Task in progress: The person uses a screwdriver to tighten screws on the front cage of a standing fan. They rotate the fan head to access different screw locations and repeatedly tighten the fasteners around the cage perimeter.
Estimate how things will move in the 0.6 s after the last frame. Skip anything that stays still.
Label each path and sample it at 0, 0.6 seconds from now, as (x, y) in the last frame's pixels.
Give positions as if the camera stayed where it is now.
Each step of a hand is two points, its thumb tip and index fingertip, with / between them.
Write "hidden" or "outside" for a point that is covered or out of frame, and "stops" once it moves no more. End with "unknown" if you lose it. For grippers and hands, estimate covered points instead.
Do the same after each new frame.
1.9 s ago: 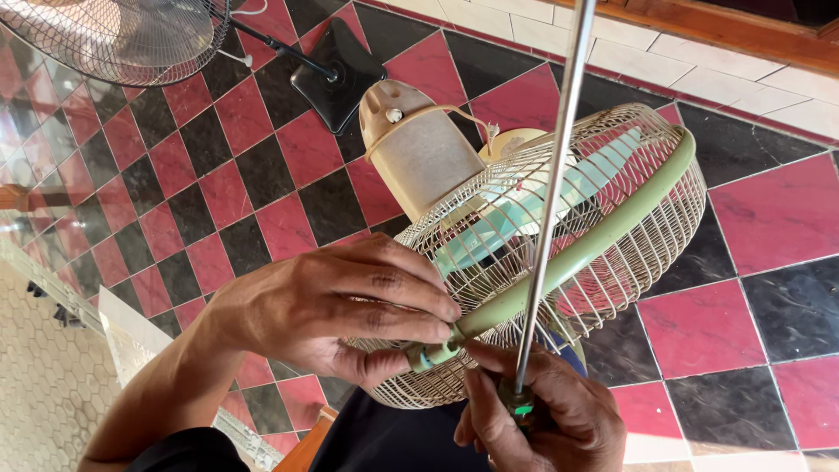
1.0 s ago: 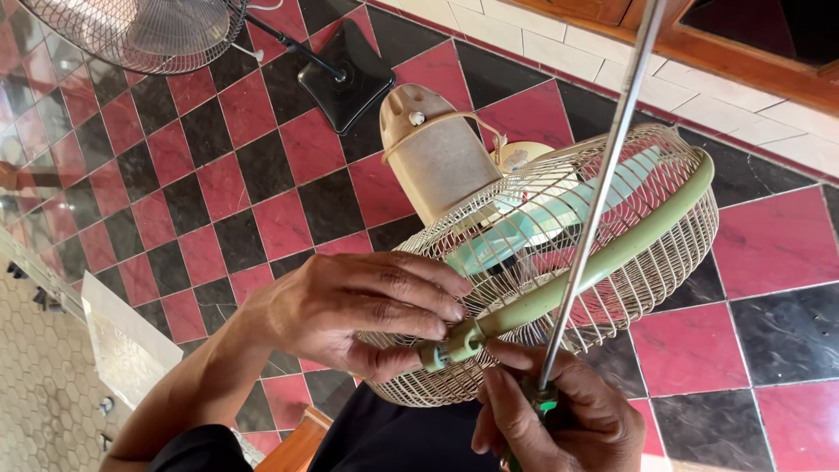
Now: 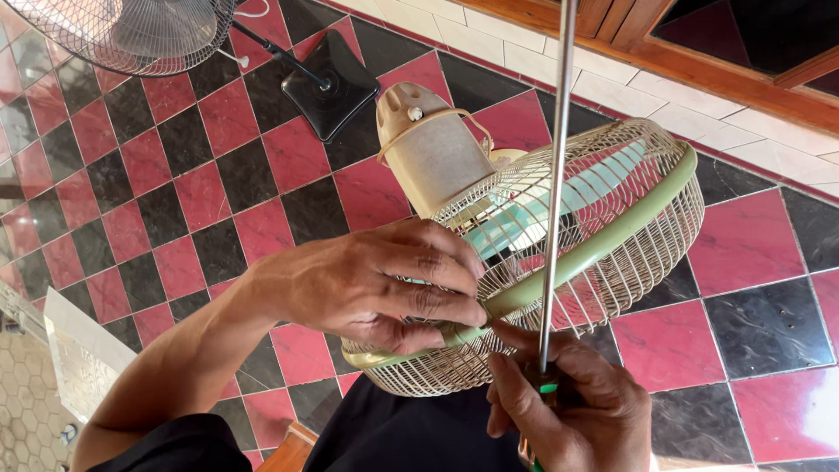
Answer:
long screwdriver with green handle: (552, 256) (591, 286)
cream fan with green-rimmed wire cage: (528, 252) (479, 290)
right hand: (500, 371)/(501, 335) (516, 351)/(520, 324)

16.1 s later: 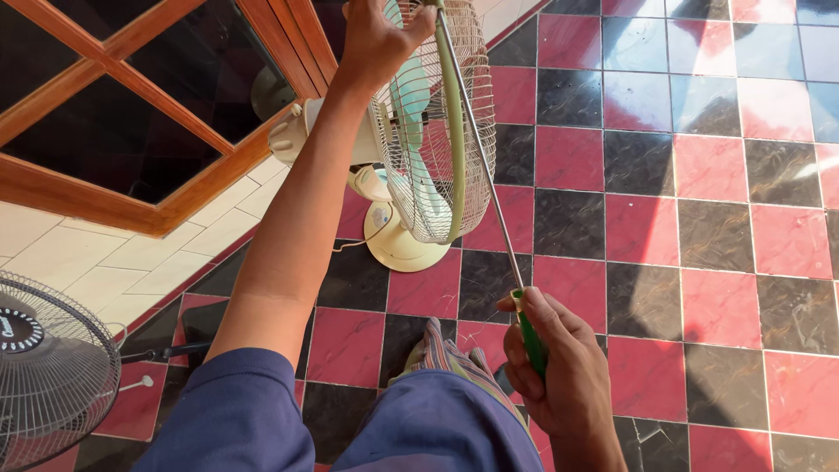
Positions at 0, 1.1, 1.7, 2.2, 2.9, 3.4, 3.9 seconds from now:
long screwdriver with green handle: (498, 214) (566, 234) (590, 17) outside outside outside outside
cream fan with green-rimmed wire cage: hidden (424, 111) (428, 55) (445, 6) outside outside outside
right hand: (535, 295)/(505, 304) (554, 340)/(552, 328) (560, 130)/(562, 134) outside outside outside outside

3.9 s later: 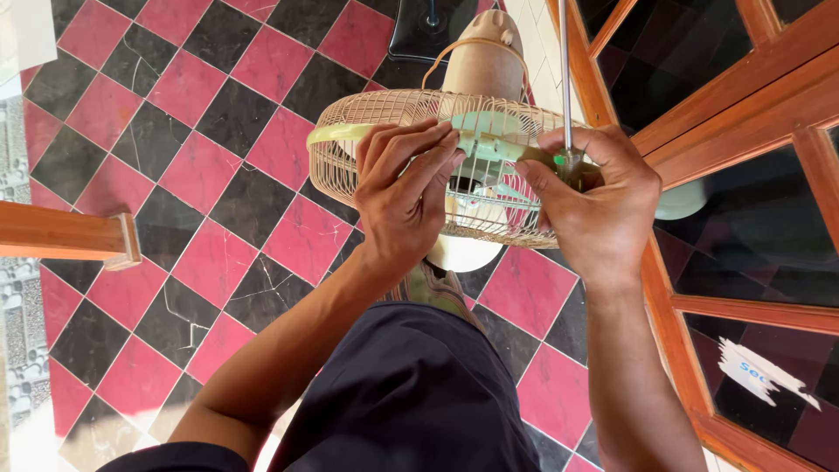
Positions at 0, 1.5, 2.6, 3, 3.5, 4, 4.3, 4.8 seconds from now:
long screwdriver with green handle: (566, 98) (623, 108) (608, 116) (618, 102) (455, 189) (473, 164) (426, 177) (447, 217)
cream fan with green-rimmed wire cage: (461, 168) (467, 155) (480, 158) (477, 164) (465, 183) (465, 183) (465, 183) (445, 178)
left hand: (460, 156)/(456, 135) (483, 138)/(458, 119) (453, 152)/(449, 168) (479, 153)/(453, 136) (463, 252)/(439, 223) (379, 295)/(388, 265) (296, 217)/(296, 172) (343, 158)/(421, 85)
right hand: (525, 165)/(544, 148) (593, 171)/(595, 145) (611, 191)/(618, 163) (626, 214)/(639, 185) (474, 298)/(472, 290) (442, 280)/(434, 273) (358, 272)/(351, 266) (363, 208)/(378, 214)

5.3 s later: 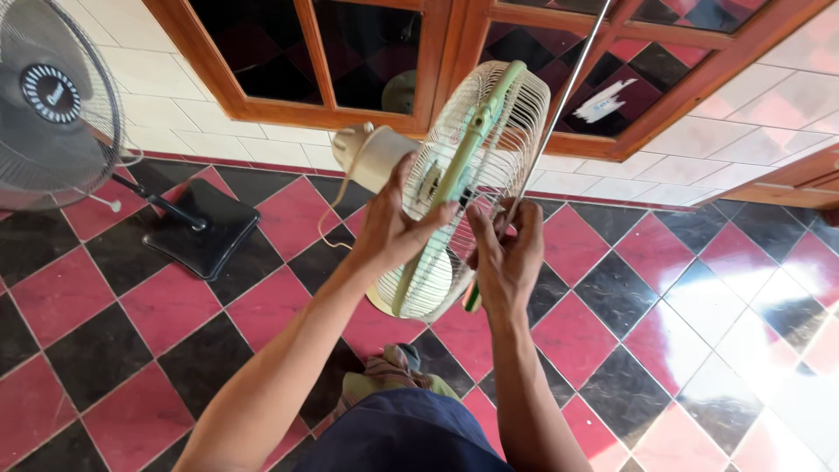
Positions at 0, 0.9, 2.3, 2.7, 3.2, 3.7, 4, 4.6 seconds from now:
long screwdriver with green handle: (540, 151) (505, 182) (382, 306) (377, 308) (388, 310) (403, 298) (415, 301) (396, 311)
cream fan with green-rimmed wire cage: (456, 190) (432, 173) (428, 191) (431, 184) (431, 184) (457, 198) (465, 205) (464, 210)
left hand: (455, 209)/(414, 150) (391, 236)/(386, 126) (451, 172)/(464, 138) (463, 183)/(460, 162) (465, 188)/(463, 190) (528, 88)/(518, 99) (542, 111)/(545, 93) (542, 118)/(548, 94)
right hand: (473, 211)/(498, 206) (434, 215)/(467, 215) (329, 355)/(350, 331) (344, 352)/(347, 324) (285, 393)/(360, 387) (321, 394)/(354, 372) (339, 397)/(373, 394) (346, 407)/(331, 388)

